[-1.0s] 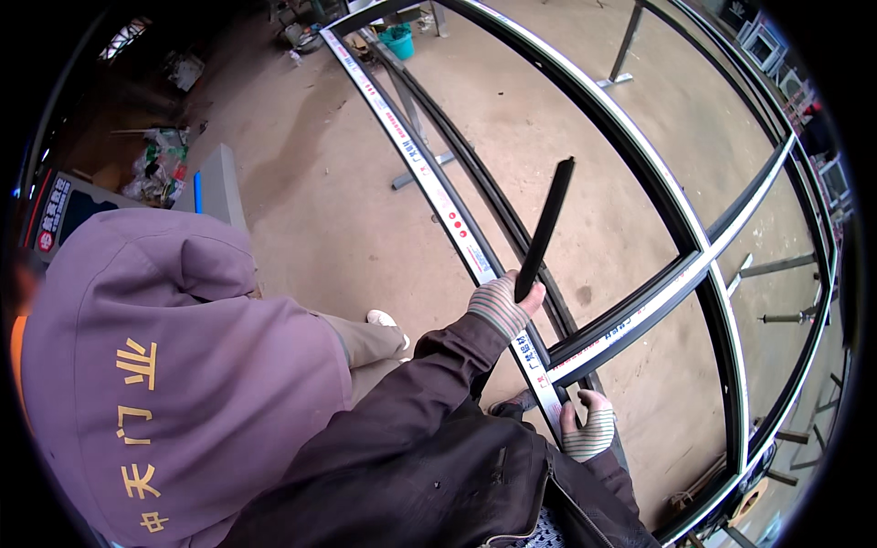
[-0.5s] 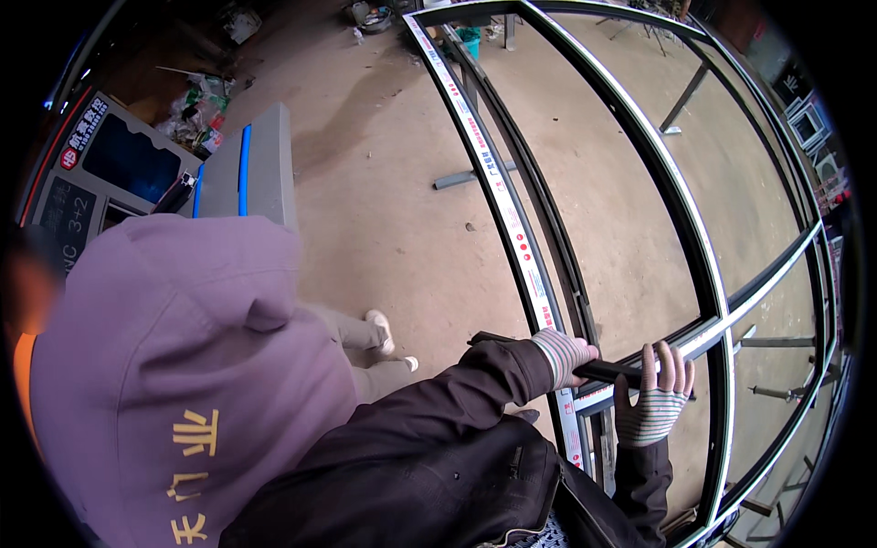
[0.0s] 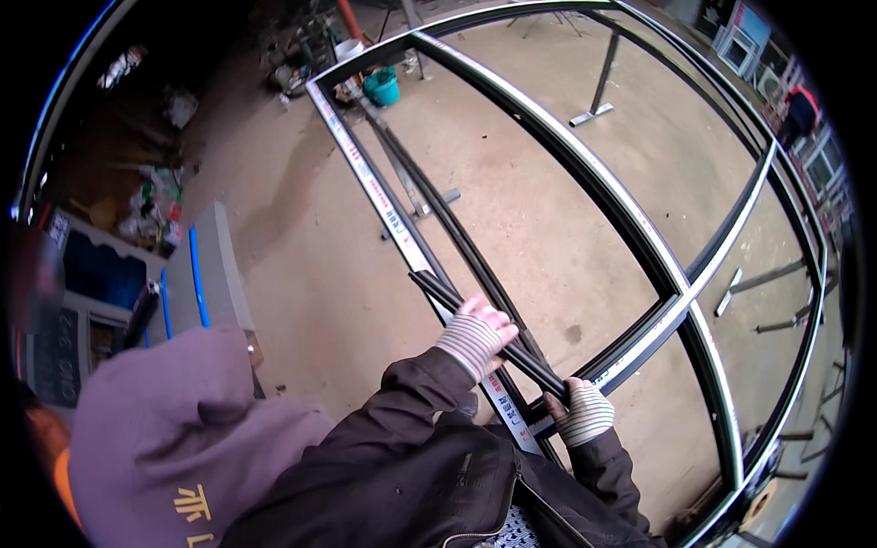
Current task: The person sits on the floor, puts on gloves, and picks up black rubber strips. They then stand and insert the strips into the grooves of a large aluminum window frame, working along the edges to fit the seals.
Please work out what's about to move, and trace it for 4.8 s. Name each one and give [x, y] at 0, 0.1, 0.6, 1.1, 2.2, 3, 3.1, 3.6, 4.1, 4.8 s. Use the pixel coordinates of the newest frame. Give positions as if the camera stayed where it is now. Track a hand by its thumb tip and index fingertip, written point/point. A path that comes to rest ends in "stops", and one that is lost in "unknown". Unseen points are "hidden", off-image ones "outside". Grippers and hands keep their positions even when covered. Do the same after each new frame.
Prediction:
black rubber strip: [493, 338] [504, 322] [583, 293] [627, 282] [410, 115] [387, 70] [387, 71] [381, 73] [368, 72] [363, 76]
left hand: [495, 358]/[513, 328] [486, 328]/[502, 291] [434, 244]/[426, 240] [422, 220]/[409, 222] [350, 167]/[363, 149] [288, 172]/[292, 175] [282, 184]/[286, 188] [264, 177]/[266, 184] [272, 158]/[273, 165] [343, 71]/[349, 74]
right hand: [551, 398]/[567, 386] [547, 389]/[562, 383] [575, 370]/[588, 374] [597, 348]/[604, 359] [396, 149]/[397, 162] [367, 87]/[372, 101] [364, 87]/[370, 101] [363, 83]/[366, 98] [350, 75]/[354, 91] [345, 75]/[347, 91]

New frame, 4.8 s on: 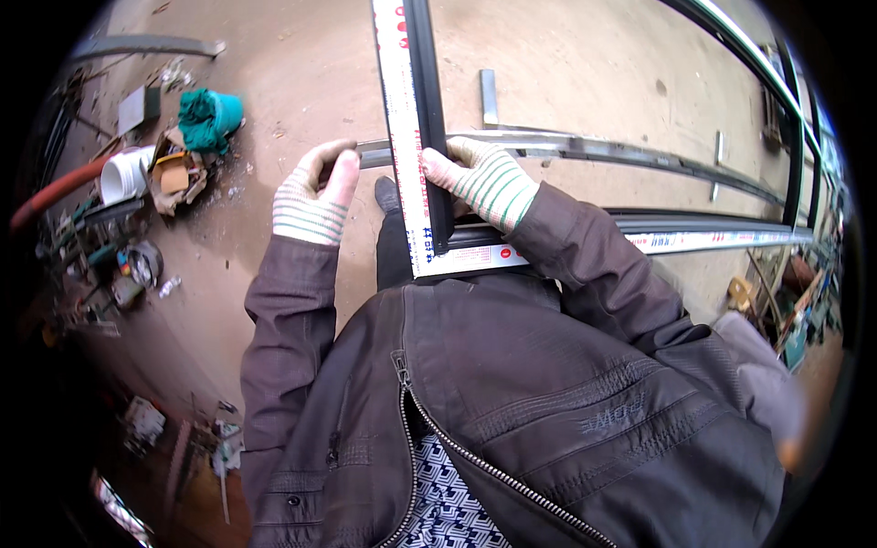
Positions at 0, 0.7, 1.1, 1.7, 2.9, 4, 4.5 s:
black rubber strip: [432, 107] [434, 119] [420, 75] [419, 73] [440, 93] [446, 72] [424, 37]
left hand: [349, 158]/[347, 146] [452, 58]/[409, 52] [428, 8]/[398, 14] [419, 12]/[384, 21] [422, 28]/[396, 32] outside outside
right hand: [419, 156]/[427, 167] [424, 157]/[429, 160] [426, 166]/[427, 171] [423, 171]/[429, 174] [439, 160]/[442, 161] [438, 125]/[452, 137] outside/[424, 15]

